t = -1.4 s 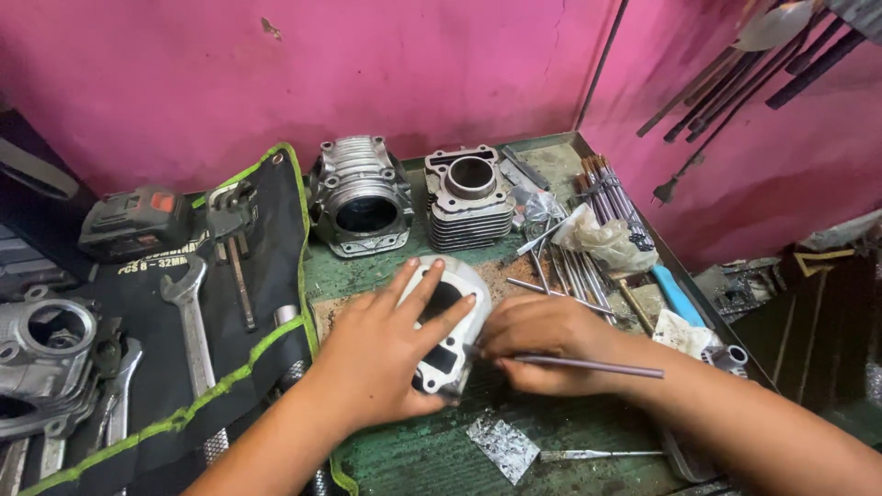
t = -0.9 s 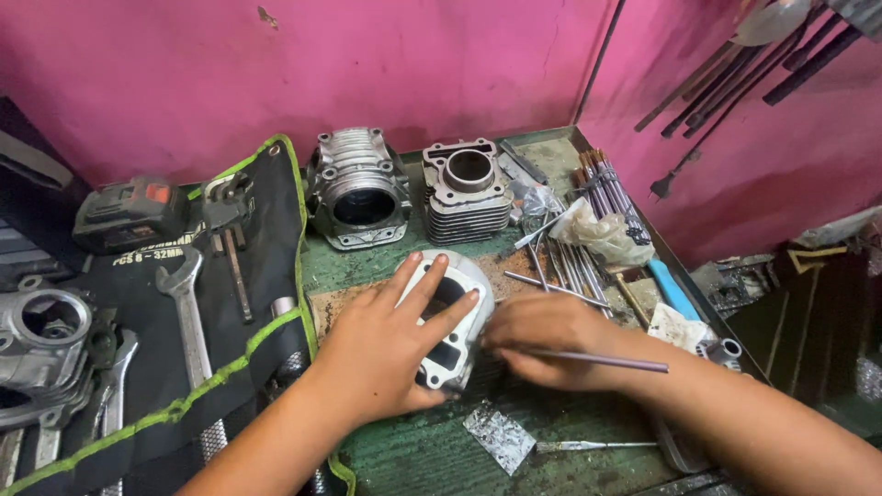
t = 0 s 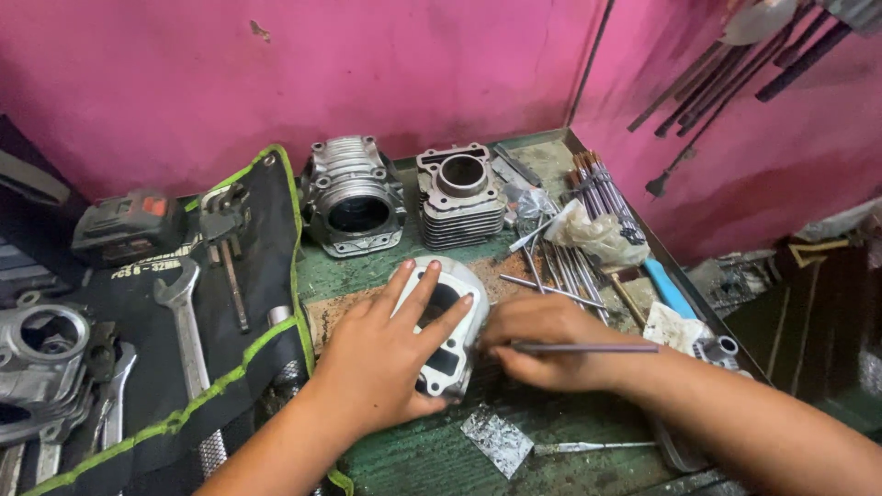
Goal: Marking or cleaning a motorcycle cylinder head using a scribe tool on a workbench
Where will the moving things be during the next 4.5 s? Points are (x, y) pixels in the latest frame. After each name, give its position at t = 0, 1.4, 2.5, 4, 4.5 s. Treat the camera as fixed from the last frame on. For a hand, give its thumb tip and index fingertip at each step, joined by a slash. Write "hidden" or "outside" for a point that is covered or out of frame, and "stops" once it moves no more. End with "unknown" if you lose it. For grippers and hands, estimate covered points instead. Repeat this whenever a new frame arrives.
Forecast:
long thin metal scribe tool: (568, 347) (566, 351) (567, 326) (563, 334) (559, 339)
left hand: (442, 406)/(467, 304) (449, 403)/(463, 299) (444, 397)/(460, 298) (434, 394)/(458, 300) (487, 400)/(446, 305)
right hand: (490, 351)/(480, 349) (488, 352)/(473, 350) (487, 317)/(476, 315) (484, 332)/(473, 317) (480, 347)/(467, 340)

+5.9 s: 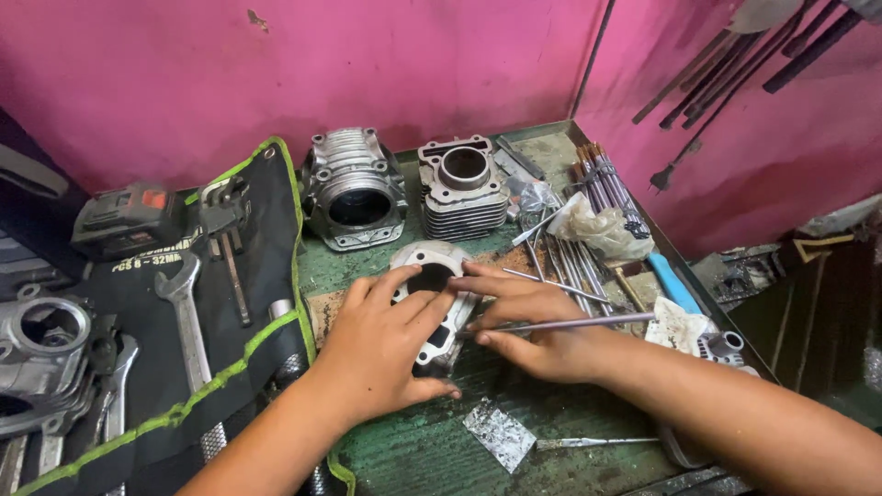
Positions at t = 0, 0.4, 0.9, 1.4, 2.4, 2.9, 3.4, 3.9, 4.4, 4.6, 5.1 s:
long thin metal scribe tool: (562, 324) (561, 322) (557, 325) (561, 325) (556, 333) (552, 342) (555, 332) (554, 328) (554, 344) (557, 321) (555, 338)
right hand: (481, 339)/(470, 337) (483, 343)/(468, 333) (486, 341)/(477, 340) (483, 340)/(473, 335) (482, 316)/(483, 308) (475, 334)/(472, 328) (484, 324)/(476, 318) (483, 318)/(482, 316) (476, 339)/(474, 336) (484, 310)/(502, 315) (477, 335)/(475, 329)

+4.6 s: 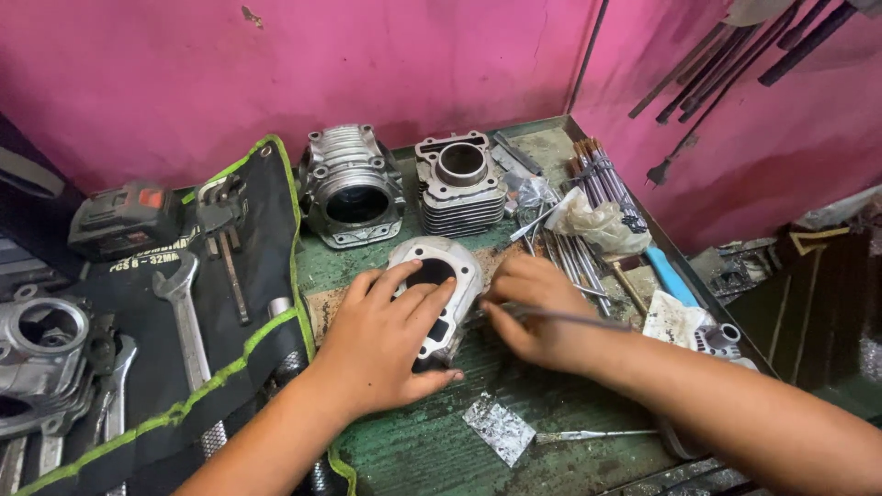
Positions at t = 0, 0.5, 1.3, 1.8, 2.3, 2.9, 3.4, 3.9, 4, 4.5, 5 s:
long thin metal scribe tool: (555, 316) (553, 333) (566, 319) (571, 284) (565, 270) (561, 284) (573, 287) (574, 341) (573, 326) (571, 335) (573, 307)
left hand: (458, 380)/(451, 279) (459, 379)/(451, 280) (459, 344)/(453, 290) (436, 350)/(451, 300) (403, 351)/(442, 312) (462, 354)/(430, 313) (460, 351)/(430, 314) (464, 349)/(445, 295) (460, 345)/(448, 296) (460, 357)/(450, 290) (456, 365)/(440, 305)
right hand: (482, 305)/(500, 310) (475, 331)/(474, 324) (492, 305)/(513, 309) (497, 287)/(510, 295) (494, 285)/(502, 293) (491, 294)/(506, 305) (493, 293)/(514, 304) (483, 323)/(505, 328) (487, 314)/(513, 322) (483, 316)/(507, 323) (494, 296)/(511, 303)

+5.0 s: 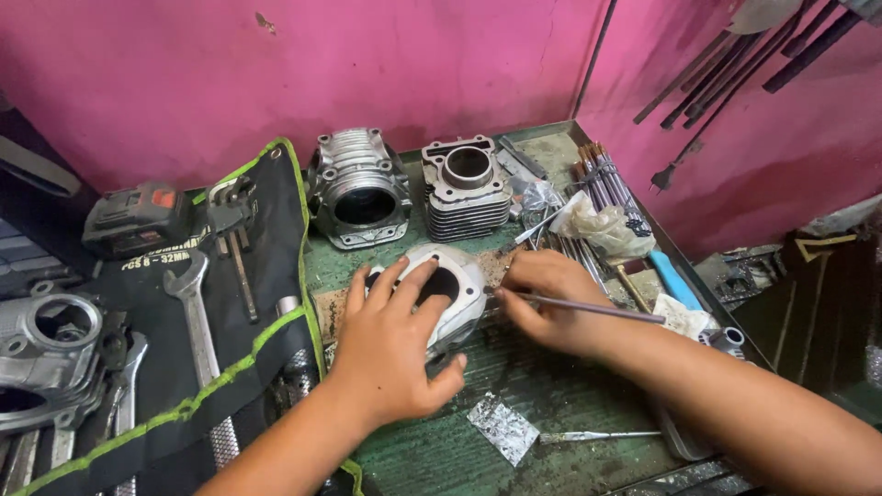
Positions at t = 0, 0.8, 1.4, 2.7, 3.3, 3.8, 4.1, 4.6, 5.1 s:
long thin metal scribe tool: (576, 306) (564, 306) (573, 288) (569, 291) (559, 291) (567, 283) (562, 293) (575, 289) (581, 296)
left hand: (460, 362)/(445, 303) (475, 365)/(446, 300) (473, 363)/(444, 300) (475, 363)/(451, 288) (461, 358)/(454, 298) (409, 367)/(432, 308) (482, 344)/(437, 295) stops
right hand: (498, 294)/(515, 301) (484, 301)/(507, 307) (492, 293)/(500, 292) (489, 299)/(484, 298) (483, 310)/(480, 306) (491, 291)/(500, 295) (484, 308)/(501, 311) (497, 293)/(509, 299) (499, 303)/(475, 263)

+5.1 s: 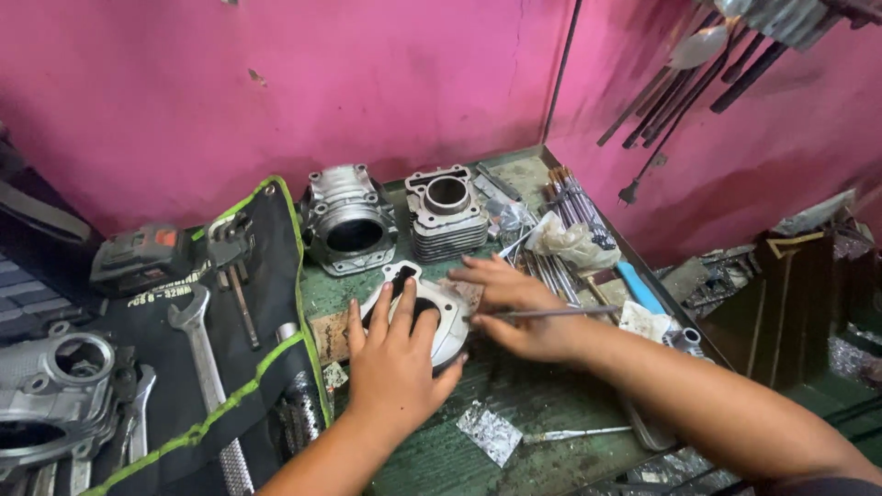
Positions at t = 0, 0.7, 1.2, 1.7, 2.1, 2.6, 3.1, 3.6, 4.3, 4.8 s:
long thin metal scribe tool: (543, 313) (547, 324) (547, 318) (547, 313) (542, 313) (539, 313) (538, 319) (544, 335) (547, 345) (549, 338)
right hand: (474, 323)/(451, 289) (472, 334)/(462, 335) (475, 335)/(481, 339) (476, 328)/(465, 320) (474, 319)/(490, 323) (464, 331)/(480, 331) (464, 323)/(473, 326) (471, 330)/(475, 334) (469, 341)/(473, 342) (473, 332)/(463, 322)

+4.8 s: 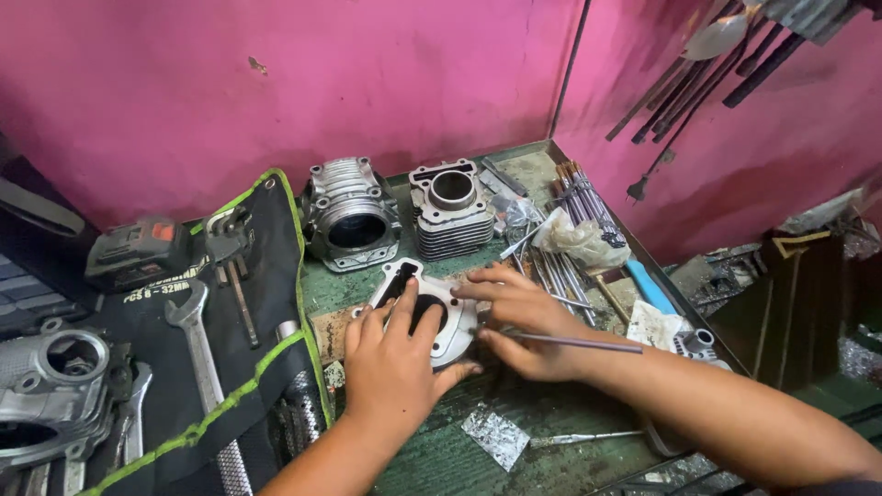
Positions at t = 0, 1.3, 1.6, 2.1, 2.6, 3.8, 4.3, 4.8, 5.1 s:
long thin metal scribe tool: (560, 340) (560, 357) (556, 360) (557, 361) (557, 356) (559, 343) (558, 344) (560, 357) (559, 347)
left hand: (475, 367)/(435, 313) (464, 364)/(418, 325) (460, 363)/(423, 318) (464, 366)/(421, 322) (464, 366)/(424, 324) (449, 361)/(434, 313) (452, 357)/(438, 327) (440, 366)/(441, 321) (450, 383)/(452, 334)
right hand: (480, 333)/(469, 323) (477, 344)/(465, 336) (474, 351)/(476, 351) (479, 349)/(471, 351) (472, 342)/(459, 325) (477, 337)/(485, 337) (479, 337)/(481, 335) (477, 351)/(483, 352) (477, 343)/(479, 344)

